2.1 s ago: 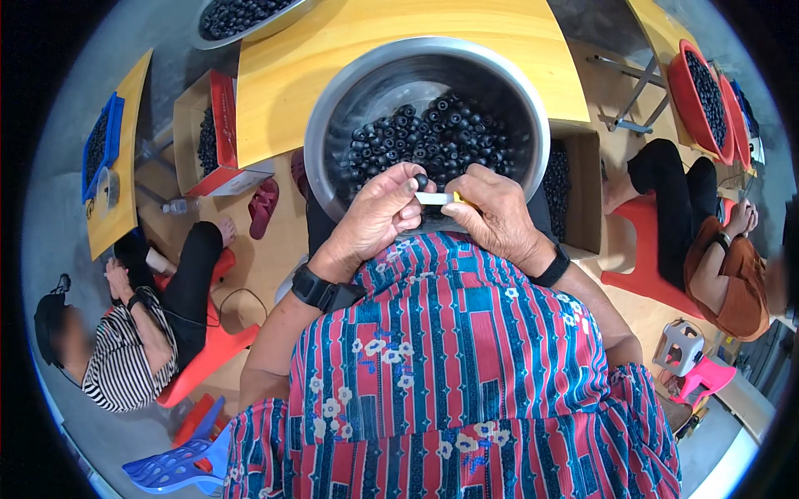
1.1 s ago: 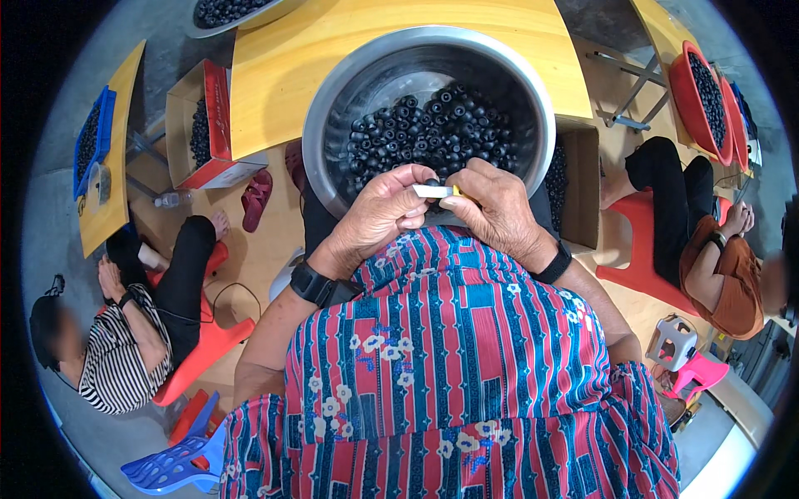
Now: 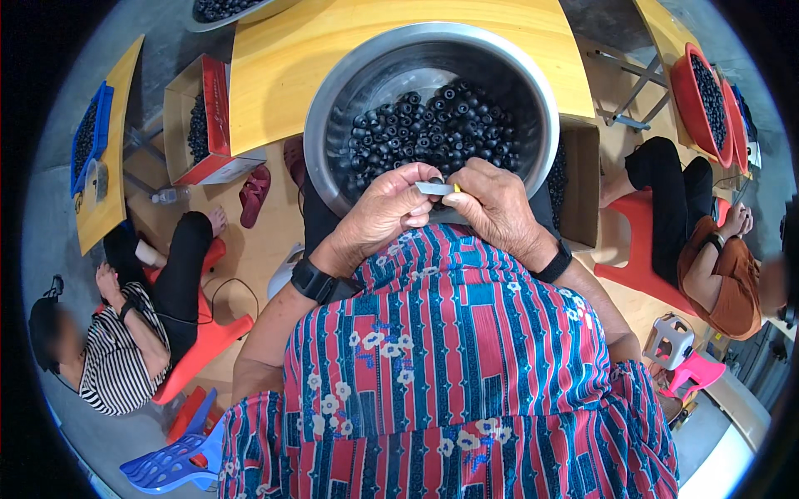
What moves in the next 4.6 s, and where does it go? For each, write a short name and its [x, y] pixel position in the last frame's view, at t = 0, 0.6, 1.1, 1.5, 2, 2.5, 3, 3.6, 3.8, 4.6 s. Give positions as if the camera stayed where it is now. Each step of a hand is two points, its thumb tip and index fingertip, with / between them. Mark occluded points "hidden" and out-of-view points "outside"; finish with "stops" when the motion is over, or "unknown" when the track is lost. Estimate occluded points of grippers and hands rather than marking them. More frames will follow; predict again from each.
yellow utility knife: [453, 188] [454, 186] [454, 187] [468, 159] [465, 185] [469, 192] [477, 173] [467, 174] [465, 175] [458, 181]
left hand: [430, 186]/[440, 181] [431, 182]/[443, 181] [432, 185]/[443, 185] [435, 186]/[444, 186] [430, 181]/[441, 176] [429, 183]/[436, 174] [422, 169]/[436, 166] [429, 173]/[448, 176] [427, 170]/[450, 181] [421, 167]/[435, 176]
right hand: [444, 201]/[454, 191] [445, 197]/[458, 192] [446, 197]/[459, 196] [464, 168]/[472, 171] [443, 196]/[437, 169] [453, 192]/[446, 171] [447, 189]/[452, 171] [440, 194]/[446, 172] [436, 194]/[440, 167] [447, 192]/[452, 179]

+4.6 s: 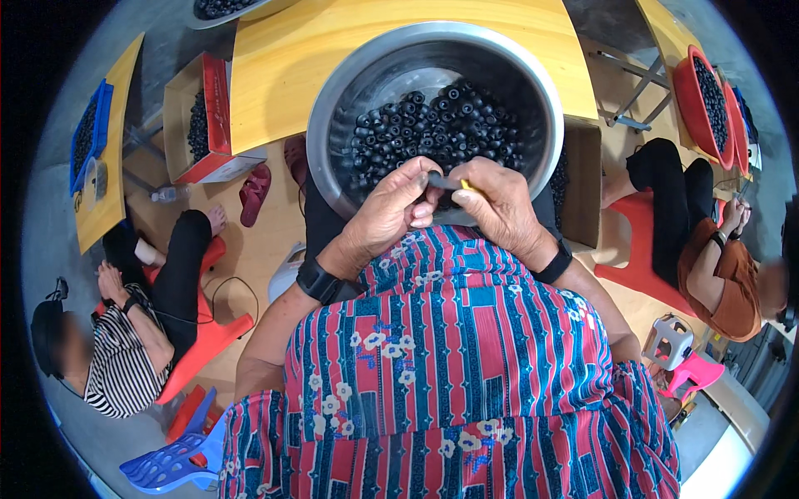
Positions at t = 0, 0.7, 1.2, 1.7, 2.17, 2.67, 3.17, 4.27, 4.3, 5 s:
yellow utility knife: [462, 185] [456, 187] [454, 185] [465, 154] [456, 186] [474, 190] [492, 171] [494, 165] [492, 166] [471, 180]
small black plastic wheel: hidden hidden hidden hidden hidden hidden [418, 148] [444, 160] [443, 165] [446, 178]
left hand: [425, 170]/[438, 179] [426, 173]/[440, 184] [424, 172]/[439, 182] [430, 178]/[443, 186] [421, 170]/[441, 172] [398, 157]/[420, 164] [418, 156]/[429, 135] [437, 158]/[441, 158] [434, 158]/[442, 164] [436, 171]/[447, 179]
right hand: [451, 195]/[455, 182] [445, 199]/[455, 187] [443, 198]/[454, 185] [463, 163]/[467, 164] [443, 197]/[433, 163] [456, 198]/[449, 181] [477, 171]/[474, 159] [469, 174]/[471, 156] [467, 175]/[469, 155] [450, 192]/[449, 168]

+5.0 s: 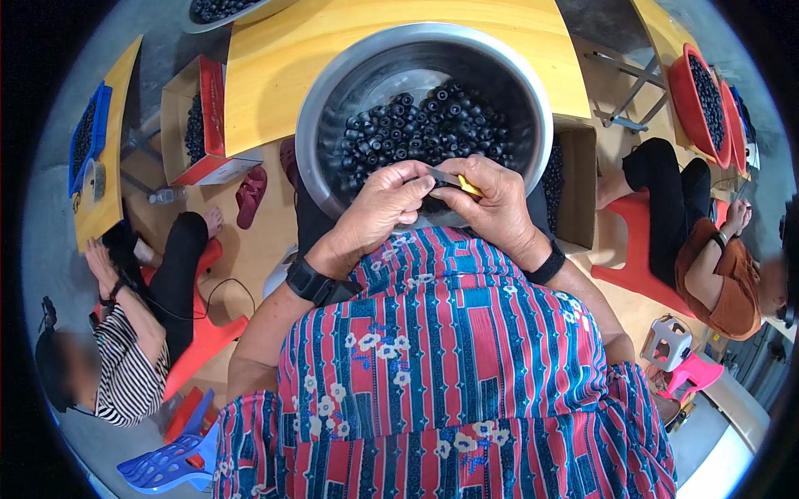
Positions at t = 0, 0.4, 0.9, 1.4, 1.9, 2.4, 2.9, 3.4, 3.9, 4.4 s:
yellow utility knife: [461, 182] [458, 177] [449, 186] [448, 186] [448, 165] [460, 168] [459, 169] [457, 171] [447, 183] [444, 184]
small black plastic wheel: [436, 181] [423, 175] [425, 177] [426, 179] [427, 182] [433, 176] [434, 179] [431, 181] [421, 174] [423, 175]
right hand: [440, 194]/[438, 171] [447, 188]/[450, 177] [440, 196]/[445, 182] [439, 198]/[445, 186] [446, 174]/[457, 177] [437, 186]/[439, 165] [439, 187]/[437, 169] [435, 193]/[434, 170] [437, 196]/[442, 181] [434, 197]/[443, 182]

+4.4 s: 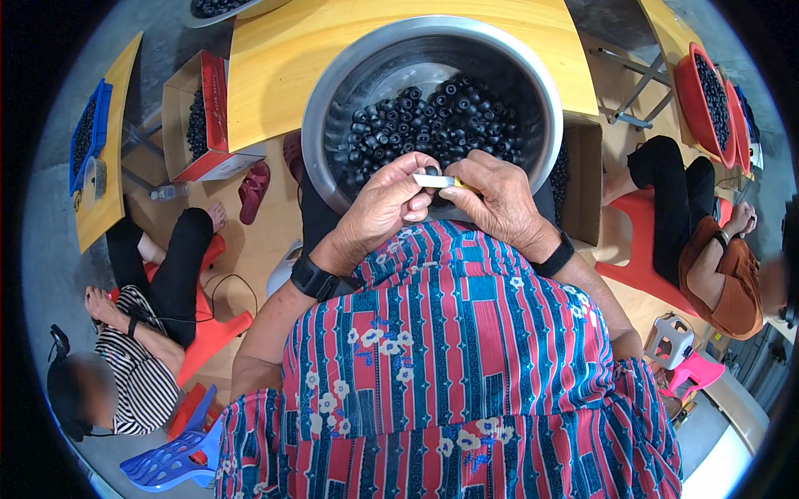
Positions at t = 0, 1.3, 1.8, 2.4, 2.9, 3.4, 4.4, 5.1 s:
right hand: [443, 195]/[453, 180] [449, 196]/[435, 161] [447, 196]/[432, 163] [445, 193]/[452, 180] [451, 176]/[460, 172] [442, 192]/[433, 162] [450, 191]/[438, 166] [442, 190]/[450, 176]

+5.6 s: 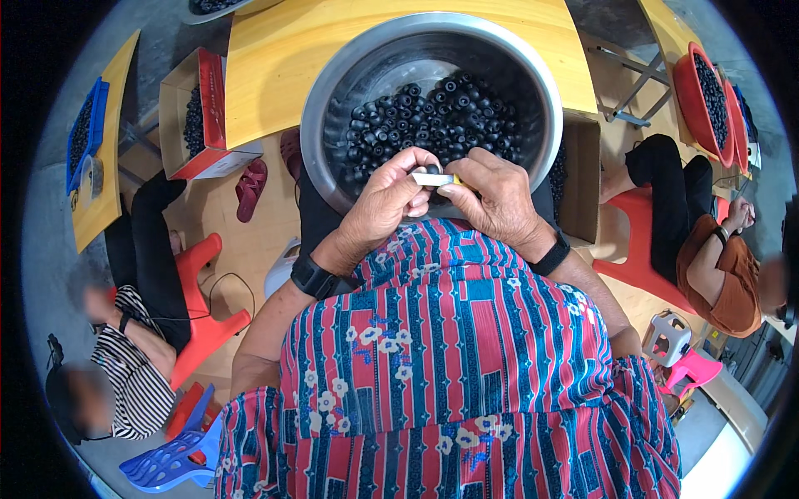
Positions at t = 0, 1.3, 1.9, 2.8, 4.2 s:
yellow utility knife: [452, 178] [453, 186] [483, 169] [488, 160] [466, 167]
left hand: [427, 166]/[440, 167] [421, 172]/[437, 165] [415, 154]/[418, 152] [421, 157]/[421, 148] [429, 171]/[448, 173]
right hand: [442, 191]/[452, 176] [444, 194]/[432, 161] [467, 173]/[464, 159] [465, 171]/[466, 149] [444, 189]/[440, 168]

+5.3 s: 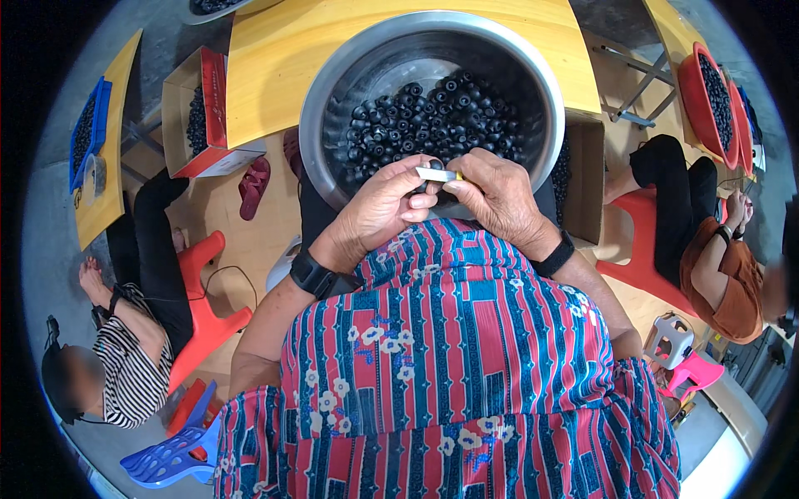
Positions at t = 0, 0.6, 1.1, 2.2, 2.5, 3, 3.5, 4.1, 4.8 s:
yellow utility knife: hidden [461, 151] [472, 168] [490, 164] [487, 167] [483, 167] [483, 171] [475, 179] [480, 180]
left hand: [423, 168]/[439, 167] [428, 170]/[443, 174] [426, 167]/[440, 166] [418, 161]/[412, 158] [407, 156]/[404, 134] [407, 160]/[406, 143] [420, 171]/[418, 156] [444, 186]/[446, 179] [438, 185]/[452, 185]

